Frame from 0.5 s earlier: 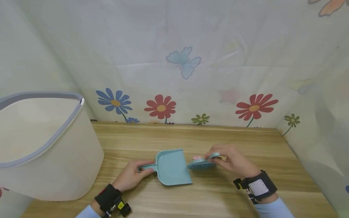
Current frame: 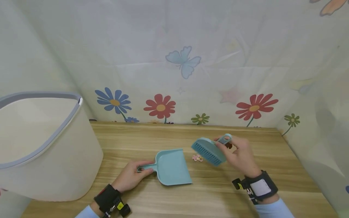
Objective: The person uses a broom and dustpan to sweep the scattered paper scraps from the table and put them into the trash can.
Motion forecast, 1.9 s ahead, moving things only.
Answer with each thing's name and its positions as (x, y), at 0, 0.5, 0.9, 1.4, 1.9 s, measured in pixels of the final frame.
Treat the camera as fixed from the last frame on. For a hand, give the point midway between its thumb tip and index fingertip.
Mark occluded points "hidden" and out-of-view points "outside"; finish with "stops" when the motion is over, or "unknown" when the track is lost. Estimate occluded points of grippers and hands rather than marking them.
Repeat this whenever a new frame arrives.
light blue dustpan: (172, 167) (172, 167) (173, 167) (173, 166) (163, 156)
small light blue hand broom: (210, 150) (215, 151) (205, 149) (191, 160) (210, 150)
small pile of colored paper scraps: (197, 158) (197, 158) (197, 158) (173, 172) (156, 167)
left hand: (158, 164) (159, 164) (160, 164) (159, 164) (149, 158)
right hand: (216, 142) (215, 141) (204, 147) (195, 148) (216, 135)

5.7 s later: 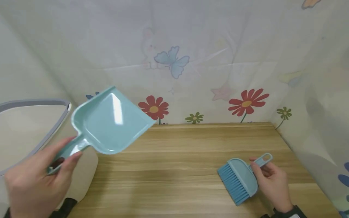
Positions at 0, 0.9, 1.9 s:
light blue dustpan: (110, 122) (179, 161) hidden
small light blue hand broom: (242, 178) (202, 151) hidden
left hand: (81, 143) (164, 164) unknown
right hand: (252, 159) (205, 152) unknown

